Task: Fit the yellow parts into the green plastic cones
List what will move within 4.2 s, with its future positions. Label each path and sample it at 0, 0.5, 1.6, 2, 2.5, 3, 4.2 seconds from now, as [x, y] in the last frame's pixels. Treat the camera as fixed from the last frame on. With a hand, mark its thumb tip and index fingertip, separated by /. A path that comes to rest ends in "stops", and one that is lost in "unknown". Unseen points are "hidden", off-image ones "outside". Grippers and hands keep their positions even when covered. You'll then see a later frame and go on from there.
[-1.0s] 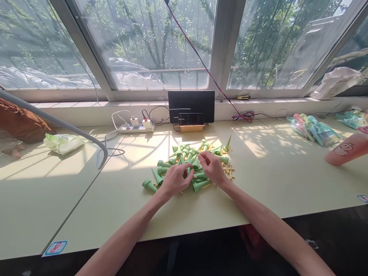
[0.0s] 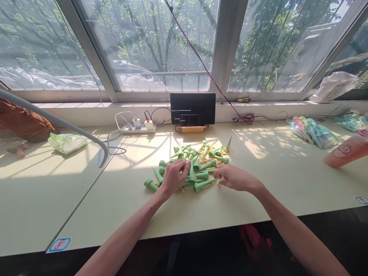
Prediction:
green plastic cone: [191, 173] [191, 173] [191, 174] [192, 174] [191, 173] [191, 174] [184, 155]
small yellow plastic part: hidden [218, 181] [193, 165] [194, 165] hidden hidden [199, 157]
left hand: [190, 163]/[182, 174] [190, 163]/[183, 175] [190, 166]/[191, 168] [191, 166]/[191, 166] [196, 174]/[195, 169] [196, 174]/[197, 171] [188, 159]/[189, 154]
right hand: [222, 181]/[219, 182] [221, 183]/[219, 187] [195, 168]/[194, 168] [196, 167]/[194, 167] [200, 161]/[199, 162] [199, 161]/[198, 162] [200, 160]/[199, 159]

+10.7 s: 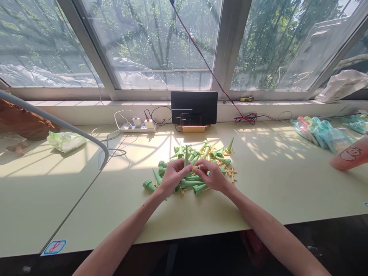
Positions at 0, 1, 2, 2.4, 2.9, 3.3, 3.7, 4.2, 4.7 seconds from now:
right hand: [195, 171]/[196, 170] [195, 170]/[198, 174] [195, 171]/[195, 170] [195, 170]/[198, 174] [196, 169]/[204, 178] [195, 170]/[197, 170] [195, 171]/[197, 173] [195, 173]/[196, 170] [195, 172]/[198, 174]

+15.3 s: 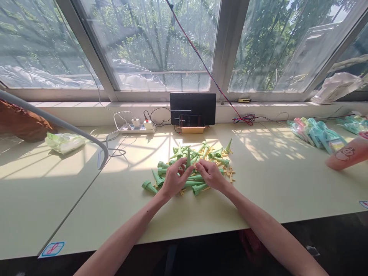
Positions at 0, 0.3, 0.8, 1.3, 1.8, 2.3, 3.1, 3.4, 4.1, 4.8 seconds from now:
green plastic cone: [189, 159] [193, 163] [196, 166] [236, 135] [232, 136] stops
small yellow plastic part: hidden hidden hidden [240, 137] [235, 139] [233, 143] stops
green plastic cone: hidden hidden hidden hidden hidden hidden hidden hidden [195, 166] [188, 162]
left hand: [193, 167]/[192, 163] [195, 172]/[194, 166] [194, 171]/[195, 166] [195, 172]/[196, 171] [195, 171]/[196, 172] [195, 172]/[197, 173] [195, 172]/[197, 168] [194, 172]/[198, 169] [193, 169]/[193, 167] [193, 167]/[188, 159]
right hand: [196, 164]/[203, 173] [198, 163]/[198, 164] [200, 162]/[202, 166] [241, 124]/[243, 130] [233, 127]/[238, 132] [229, 130]/[234, 136] [207, 156]/[208, 157] [200, 167]/[196, 161] [197, 170]/[193, 166] [194, 170]/[190, 161]

